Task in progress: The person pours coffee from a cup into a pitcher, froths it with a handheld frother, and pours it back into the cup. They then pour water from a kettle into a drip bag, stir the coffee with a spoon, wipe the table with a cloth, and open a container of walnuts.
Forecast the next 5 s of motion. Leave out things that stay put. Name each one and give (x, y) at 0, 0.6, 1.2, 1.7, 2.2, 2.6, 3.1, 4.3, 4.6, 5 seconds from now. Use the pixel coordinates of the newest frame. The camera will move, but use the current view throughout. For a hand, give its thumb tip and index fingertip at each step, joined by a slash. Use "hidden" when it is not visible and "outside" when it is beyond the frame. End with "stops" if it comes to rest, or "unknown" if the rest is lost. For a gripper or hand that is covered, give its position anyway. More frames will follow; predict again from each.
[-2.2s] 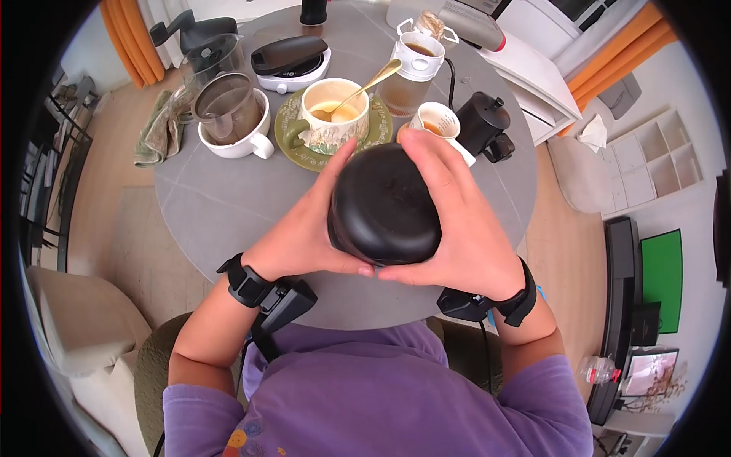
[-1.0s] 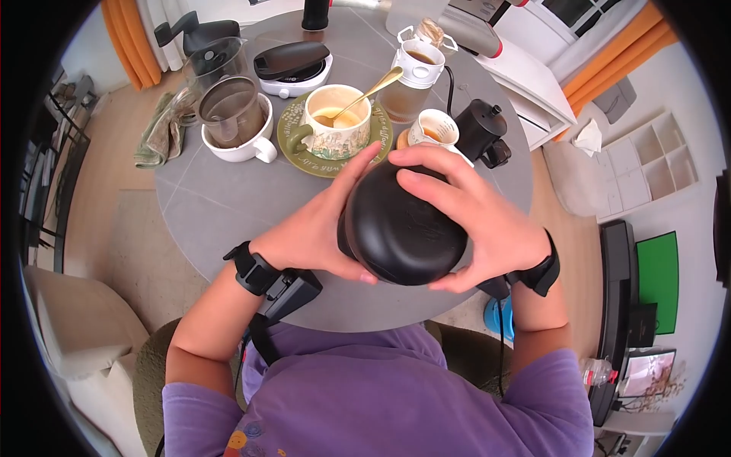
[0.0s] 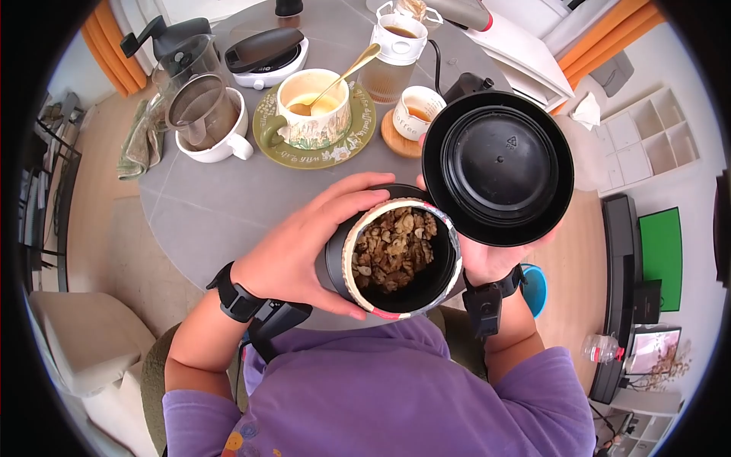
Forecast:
black jar with purple label: (391, 251) (372, 249) (379, 238) (384, 248) (388, 231) (388, 221) (390, 217) (375, 220) (383, 220) (383, 222)
black round jar lid: (498, 168) (487, 161) hidden hidden (496, 151) (483, 143) (480, 145) (389, 215) stops
left hand: (364, 312)/(392, 192) (348, 312)/(367, 186) (349, 300)/(373, 166) (351, 298)/(384, 176) (357, 295)/(388, 150) (353, 284)/(381, 146) (354, 285)/(371, 149) (360, 290)/(361, 135) (360, 289)/(363, 138) (354, 279)/(353, 132)
right hand: (566, 212)/(496, 137) (565, 211)/(486, 126) unknown

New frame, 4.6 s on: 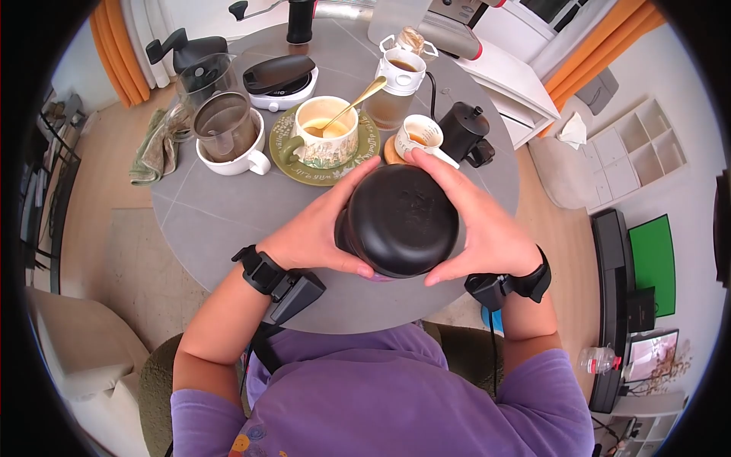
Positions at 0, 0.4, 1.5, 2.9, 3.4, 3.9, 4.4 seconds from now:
black round jar lid: (403, 219) (401, 220) (403, 223) hidden (459, 182) (443, 197) (401, 225)
left hand: (372, 285)/(374, 158) (368, 276)/(365, 152) (360, 282)/(375, 164) (362, 273)/(367, 164) (364, 273)/(374, 161) (362, 277)/(372, 155) (368, 285)/(368, 149)
right hand: (427, 281)/(415, 154) (404, 287)/(439, 162) (400, 288)/(440, 172) unknown

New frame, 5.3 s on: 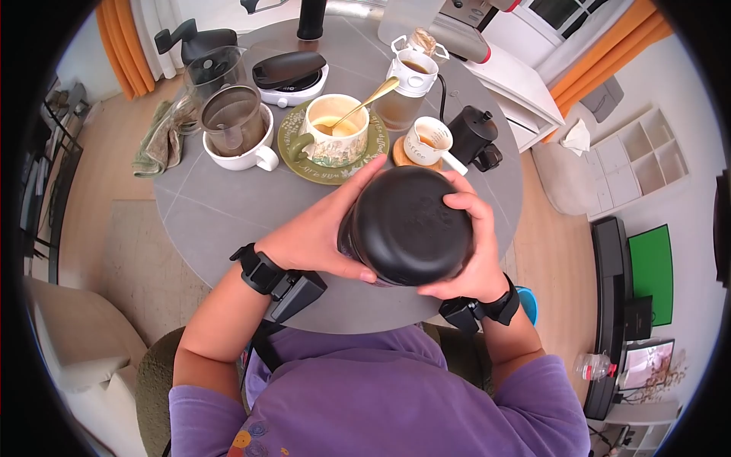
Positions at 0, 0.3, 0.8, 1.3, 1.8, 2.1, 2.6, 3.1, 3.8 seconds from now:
right hand: (417, 292)/(445, 193) (426, 293)/(453, 194) (424, 288)/(434, 195) (420, 287)/(383, 174) (421, 280)/(386, 180) (410, 297)/(398, 177) (413, 280)/(396, 178) (440, 269)/(388, 189) (411, 288)/(390, 178)

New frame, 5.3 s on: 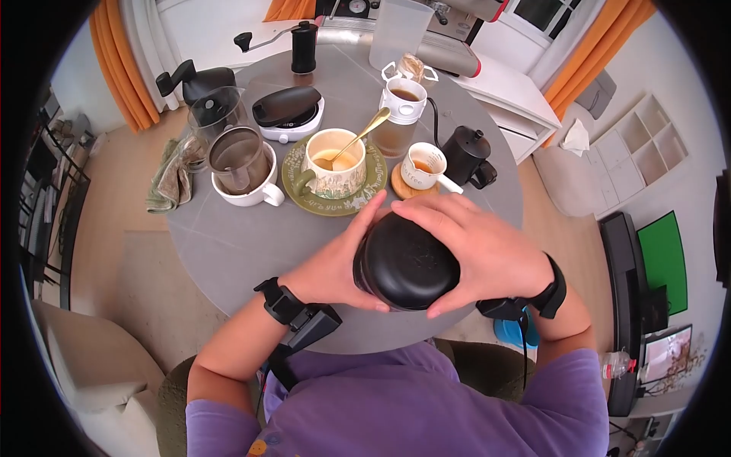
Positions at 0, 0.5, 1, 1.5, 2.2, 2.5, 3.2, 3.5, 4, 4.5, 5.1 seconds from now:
black jar with purple label: (401, 263) (407, 264) (409, 265) (397, 269) (401, 269) (401, 258) (398, 262) (403, 253) (387, 223) (376, 218) (398, 224)
black round jar lid: (411, 258) (416, 258) (418, 253) (406, 222) (413, 245) (407, 250) (404, 257) (429, 227) (420, 190) (420, 195) (448, 198)
left hand: (388, 312)/(380, 188) (390, 313)/(384, 194) (394, 311)/(385, 191) (375, 257)/(370, 189) (396, 297)/(371, 182) (395, 305)/(369, 181) (401, 312)/(379, 189) (393, 289)/(375, 192) (329, 217)/(387, 206) (342, 237)/(364, 192) (376, 271)/(352, 185)
right hand: (436, 305)/(402, 206) (435, 311)/(414, 207) (434, 307)/(427, 197) (447, 246)/(421, 181) (437, 286)/(405, 189) (425, 302)/(402, 193) (410, 307)/(403, 200) (431, 279)/(424, 170) (433, 256)/(418, 126) (424, 254)/(410, 131) (445, 257)/(436, 140)

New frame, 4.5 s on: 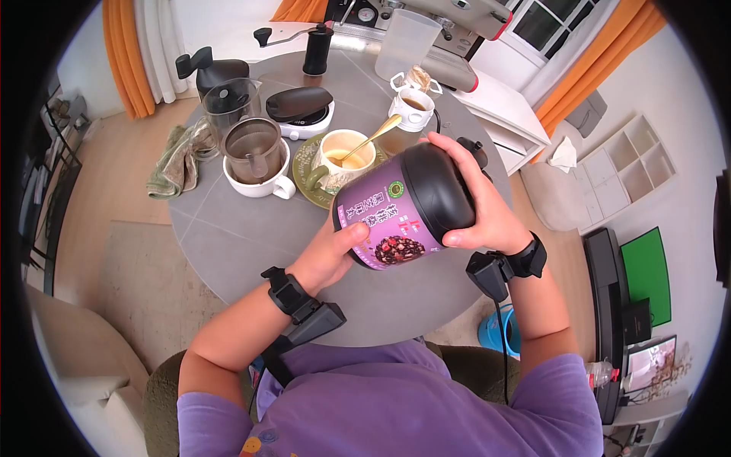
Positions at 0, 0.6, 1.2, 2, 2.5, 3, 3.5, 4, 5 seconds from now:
black jar with purple label: (394, 211) (412, 218) (535, 106) (456, 90) (447, 94) stops
black round jar lid: (440, 191) (460, 196) (576, 119) (465, 72) (448, 77) (454, 79) stops
left hand: (365, 226)/(377, 190) (394, 259)/(366, 182) (384, 238)/(398, 222) (380, 246)/(391, 241) (381, 252)/(391, 248) (378, 253)/(393, 250) (379, 246)/(391, 243) stops
right hand: (441, 243)/(431, 135) (458, 247)/(450, 146) (573, 119)/(571, 95) (460, 84)/(472, 57) (451, 93)/(444, 60) (497, 129)/(490, 130) (489, 169)/(480, 186) (494, 166)/(488, 178) (495, 164)/(488, 178)

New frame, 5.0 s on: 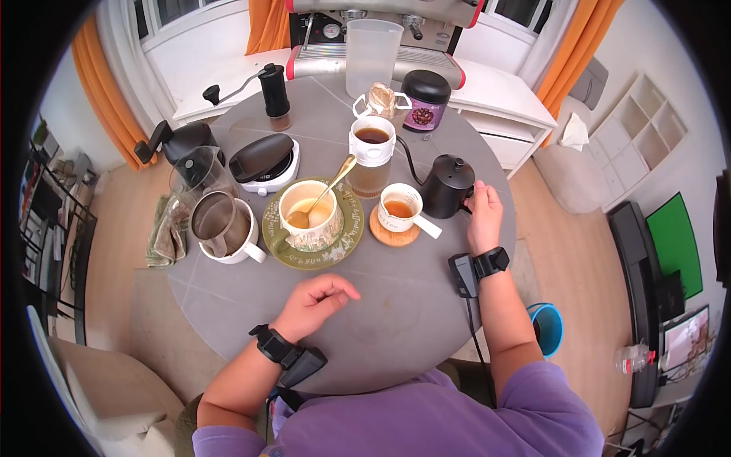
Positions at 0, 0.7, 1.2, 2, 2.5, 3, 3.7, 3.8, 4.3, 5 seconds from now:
black gooseneck kettle: (447, 186) (485, 156) (477, 140) (469, 137) (479, 141) (478, 137) (471, 136) (474, 140) (472, 138) (468, 136)
left hand: (345, 301)/(355, 296) (385, 296)/(396, 297) (378, 293)/(389, 292) stops
right hand: (479, 181)/(473, 198) (531, 127)/(525, 149) (514, 110)/(512, 133) (502, 103)/(504, 123) (511, 106)/(513, 127) (510, 104)/(510, 124) (504, 104)/(503, 123) stops

